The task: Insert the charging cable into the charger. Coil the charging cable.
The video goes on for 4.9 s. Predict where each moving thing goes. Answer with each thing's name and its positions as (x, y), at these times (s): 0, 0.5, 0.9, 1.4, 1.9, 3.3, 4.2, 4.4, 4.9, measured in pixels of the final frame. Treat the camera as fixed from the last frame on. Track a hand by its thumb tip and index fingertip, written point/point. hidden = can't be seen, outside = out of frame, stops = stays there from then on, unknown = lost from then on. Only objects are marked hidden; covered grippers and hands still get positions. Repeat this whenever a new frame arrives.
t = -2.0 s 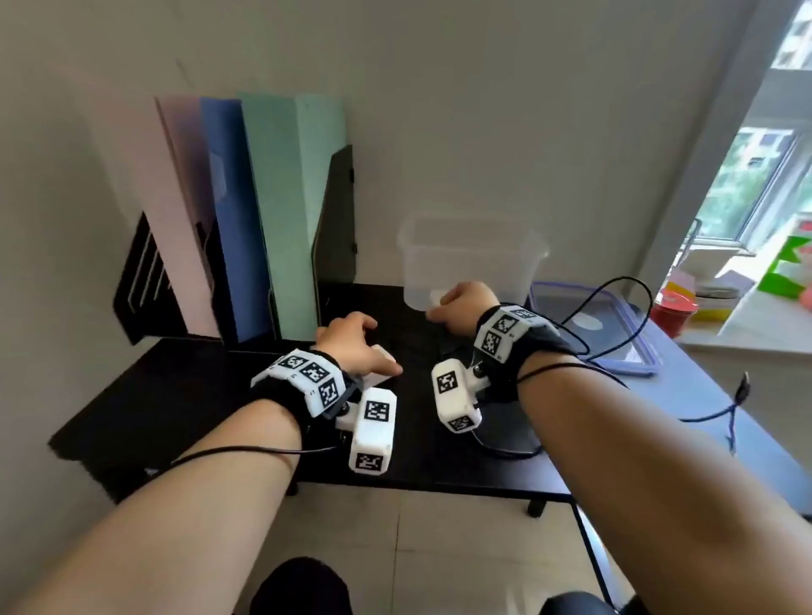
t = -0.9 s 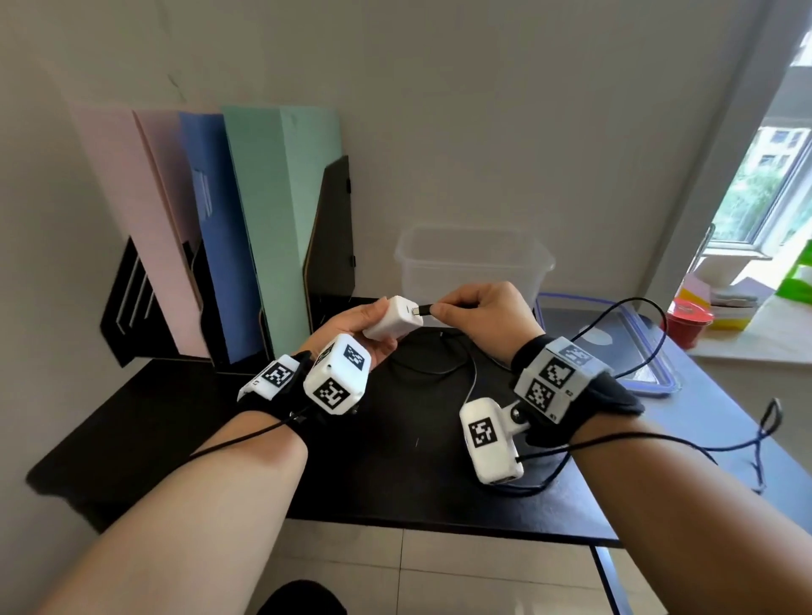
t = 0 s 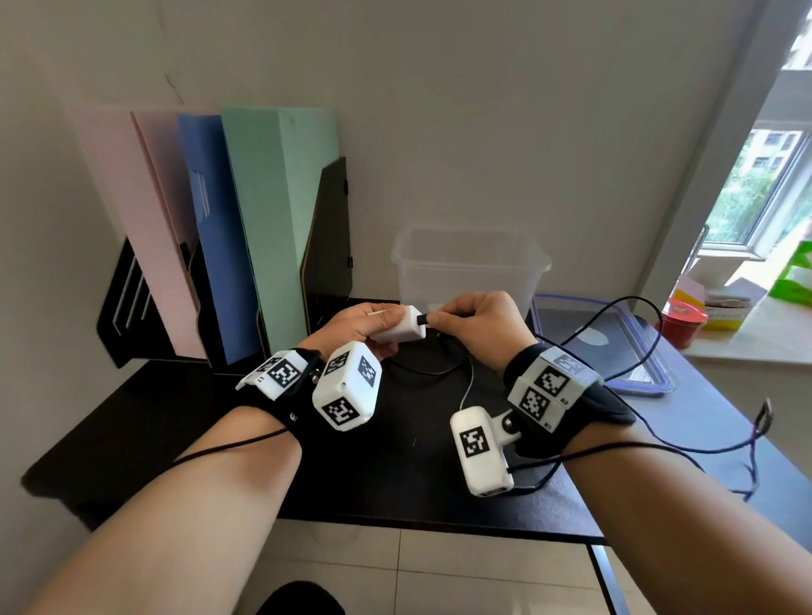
white charger: (402, 326) (418, 349) (357, 285) (392, 319) (409, 328) (376, 305) (414, 346) (430, 347) (428, 363)
black charging cable: (458, 358) (464, 350) (439, 289) (445, 225) (425, 213) (408, 278) (439, 249) (440, 255) (440, 234)
left hand: (399, 308)/(405, 312) (429, 301)/(442, 324) (340, 238)/(349, 257) (384, 268)/(396, 264) (434, 261)/(453, 229) (393, 242)/(417, 240) (436, 263)/(449, 279) (439, 227)/(447, 264) (429, 230)/(442, 250)
right hand: (427, 314)/(430, 321) (422, 289)/(434, 288) (461, 352)/(471, 340) (492, 242)/(476, 242) (438, 286)/(429, 259) (447, 296)/(447, 316) (444, 224)/(470, 254) (444, 222)/(456, 237) (455, 225)/(454, 230)

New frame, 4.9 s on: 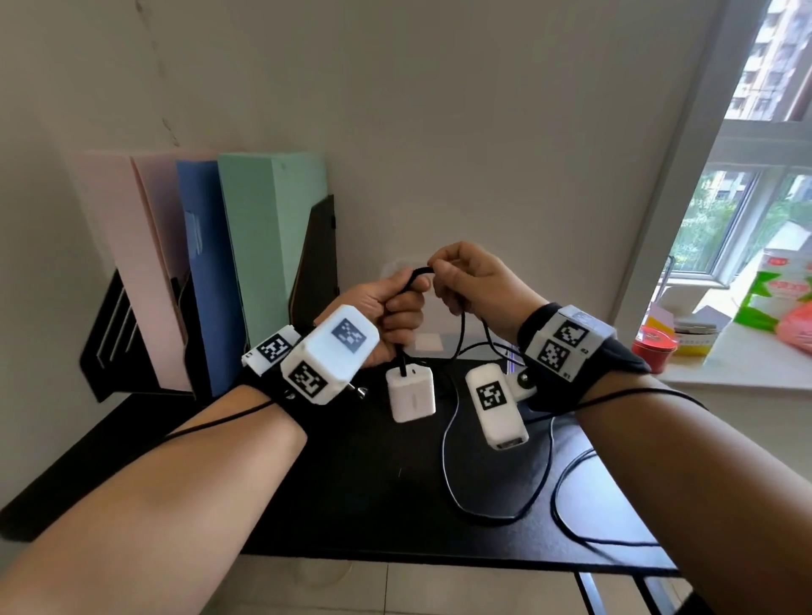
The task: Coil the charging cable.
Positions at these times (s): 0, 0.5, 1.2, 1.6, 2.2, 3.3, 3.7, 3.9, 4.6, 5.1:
white charger: (411, 393) (372, 348) (410, 377) (394, 387) (401, 382) (340, 345) (384, 366) (409, 378) (409, 399) (369, 336)
black charging cable: (421, 271) (392, 255) (423, 311) (423, 305) (429, 296) (350, 261) (397, 296) (421, 303) (433, 306) (372, 250)
left hand: (411, 267)/(423, 286) (327, 222)/(335, 235) (412, 256)/(416, 290) (395, 258)/(398, 289) (395, 248)/(406, 264) (294, 218)/(314, 232) (389, 236)/(407, 260) (407, 245)/(426, 267) (419, 257)/(427, 278) (318, 209)/(331, 228)
right hand: (436, 262)/(435, 267) (476, 327)/(478, 340) (398, 289)/(411, 247) (425, 287)/(427, 301) (445, 247)/(421, 274) (478, 293)/(477, 319) (398, 278)/(402, 278) (406, 259)/(409, 252) (431, 242)/(429, 272) (458, 370)/(469, 364)

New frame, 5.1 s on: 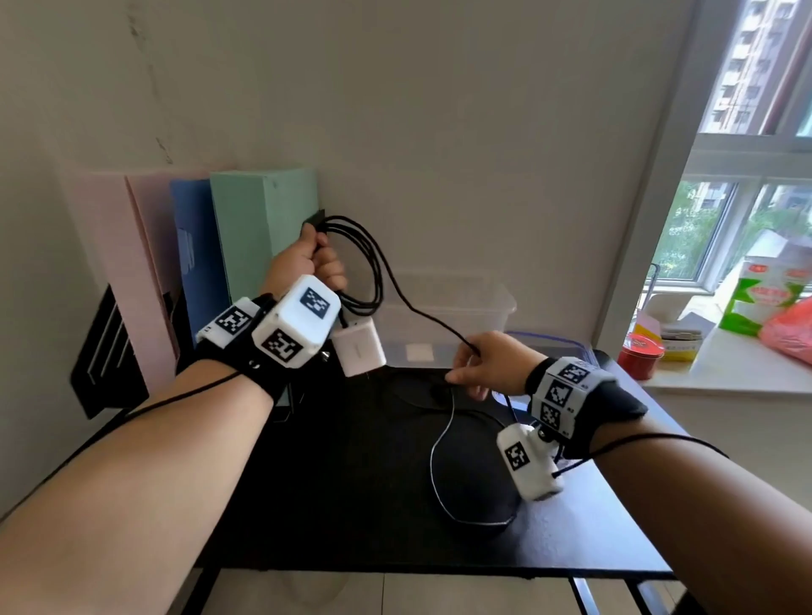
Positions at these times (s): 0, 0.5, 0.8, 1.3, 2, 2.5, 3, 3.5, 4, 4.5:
white charger: (359, 347) (349, 365) (384, 381) hidden hidden (380, 394) (362, 363) (361, 376) (360, 391) (370, 375)
black charging cable: (362, 264) (352, 282) (380, 291) (416, 323) (436, 338) (399, 311) (358, 285) (393, 309) (414, 333) (390, 290)
left hand: (309, 225)/(321, 243) (315, 242)/(323, 260) (357, 250)/(370, 271) (412, 273)/(419, 296) (420, 286)/(427, 311) (366, 264)/(366, 284) (318, 257)/(326, 262) (369, 235)/(415, 286) (423, 263)/(451, 315) (362, 237)/(358, 273)
right hand: (447, 379)/(458, 374) (475, 305)/(483, 312) (425, 327)/(433, 330) (401, 305)/(427, 286) (422, 294)/(413, 302) (441, 309)/(431, 324) (451, 316)/(443, 319) (427, 325)/(404, 307) (421, 321)/(425, 290) (463, 346)/(482, 347)

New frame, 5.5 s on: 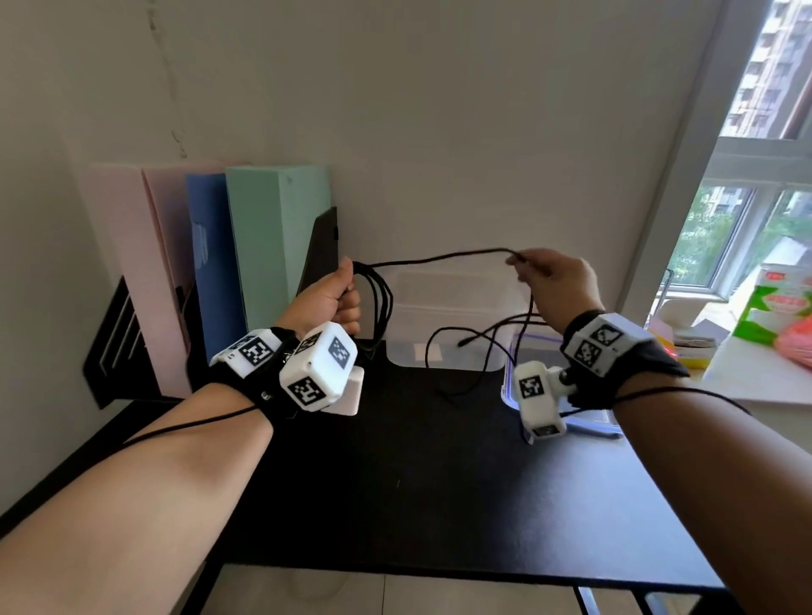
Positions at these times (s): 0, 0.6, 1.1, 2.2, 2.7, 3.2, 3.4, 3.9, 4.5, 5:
white charger: (348, 394) (357, 388) (348, 398) (385, 372) hidden hidden hidden hidden (398, 397) (402, 397)
black charging cable: (378, 302) (378, 292) (371, 304) (403, 299) (369, 292) (393, 309) (378, 305) (359, 303) (435, 325) (433, 317)
left hand: (345, 255)/(345, 288) (328, 243)/(334, 281) (327, 250)/(327, 288) (421, 280)/(420, 285) (369, 259)/(370, 272) (392, 282)/(399, 292) (376, 279)/(382, 289) (355, 277)/(364, 282) (412, 279)/(428, 296) (410, 275)/(417, 293)
right hand: (515, 267)/(503, 266) (500, 212)/(486, 200) (495, 242)/(487, 264) (417, 335)/(417, 303) (432, 380)/(436, 373) (431, 302)/(431, 311) (451, 315)/(454, 321) (458, 332)/(464, 342) (426, 275)/(434, 279) (469, 249)/(462, 268)

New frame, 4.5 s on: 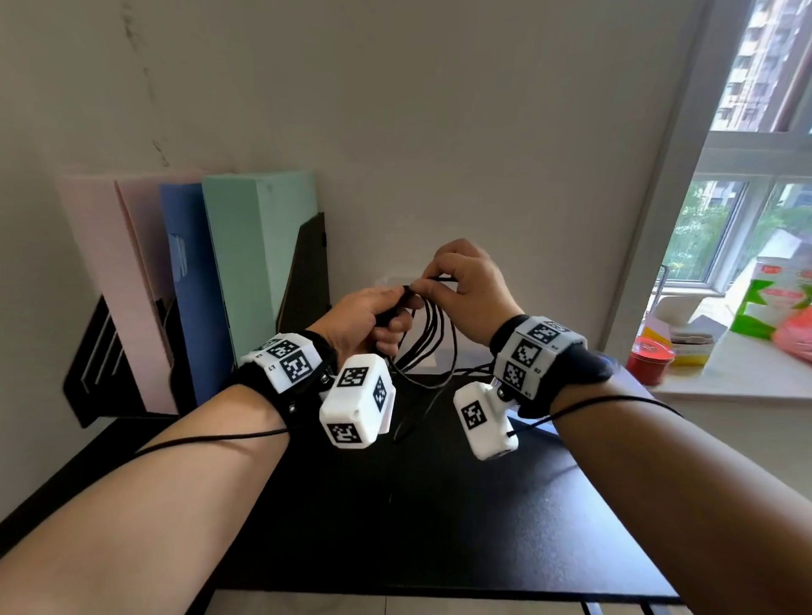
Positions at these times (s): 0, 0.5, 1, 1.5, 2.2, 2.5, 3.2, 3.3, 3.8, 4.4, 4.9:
white charger: (387, 408) (391, 408) (402, 405) (404, 407) (382, 388) (334, 366) (371, 393) (377, 397) (409, 420) (373, 399) (372, 381)
black charging cable: (424, 332) (421, 324) (418, 314) (417, 319) (397, 300) (339, 277) (363, 289) (372, 297) (428, 335) (400, 307) (383, 288)
left hand: (399, 286)/(416, 303) (396, 282)/(403, 301) (382, 260)/(393, 290) (407, 278)/(396, 295) (366, 241)/(355, 277) (292, 234)/(286, 266) (327, 247)/(339, 269) (349, 255)/(359, 278) (398, 267)/(418, 317) (357, 242)/(366, 278) (337, 244)/(347, 261)
right hand: (412, 282)/(421, 285) (456, 253)/(450, 273) (416, 303)/(417, 310) (426, 305)/(427, 309) (430, 379)/(425, 364) (507, 347)/(509, 363) (434, 402)/(458, 404) (409, 400)/(415, 398) (410, 283)/(425, 283) (498, 283)/(502, 307) (484, 326)/(488, 336)

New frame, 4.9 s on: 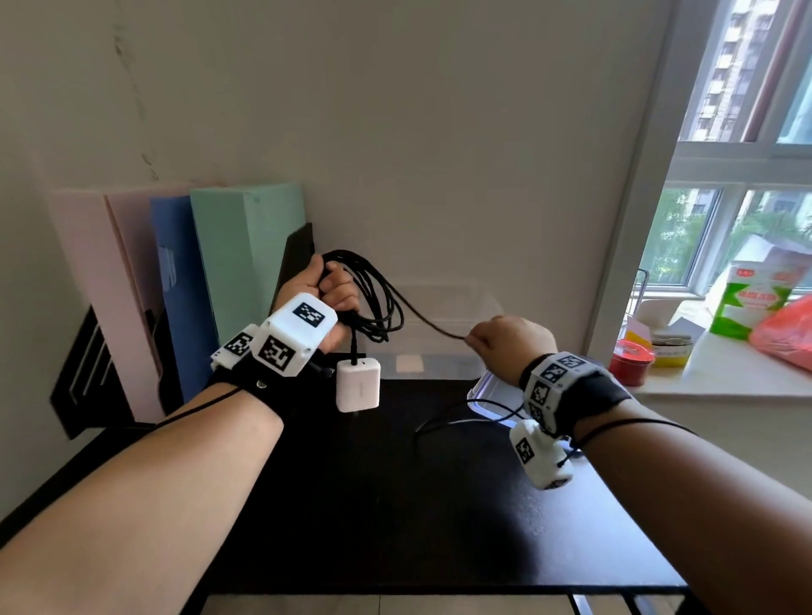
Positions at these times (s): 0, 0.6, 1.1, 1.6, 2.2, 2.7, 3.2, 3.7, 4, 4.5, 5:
white charger: (358, 385) hidden hidden (382, 414) (335, 375) (357, 379) (368, 392) (380, 406) (387, 415) (380, 405) (391, 389)
black charging cable: (368, 295) (376, 310) (399, 334) (416, 331) (356, 286) (361, 287) (375, 308) (409, 334) (413, 341) (406, 313) (401, 305)
left hand: (322, 254)/(332, 270) (375, 280)/(384, 285) (407, 307)/(421, 320) (403, 277)/(403, 311) (314, 236)/(316, 265) (303, 233)/(322, 266) (362, 251)/(359, 298) (406, 265)/(420, 314) (430, 335)/(427, 315) (396, 261)/(394, 290) (400, 257)/(398, 277)
right hand: (467, 330)/(471, 340) (421, 335)/(392, 319) (405, 346)/(416, 300) (422, 334)/(418, 290) (468, 376)/(476, 381) (446, 321)/(451, 340) (400, 346)/(385, 348) (395, 334)/(415, 282) (401, 316)/(416, 272) (399, 316)/(395, 310) (395, 288)/(406, 322)

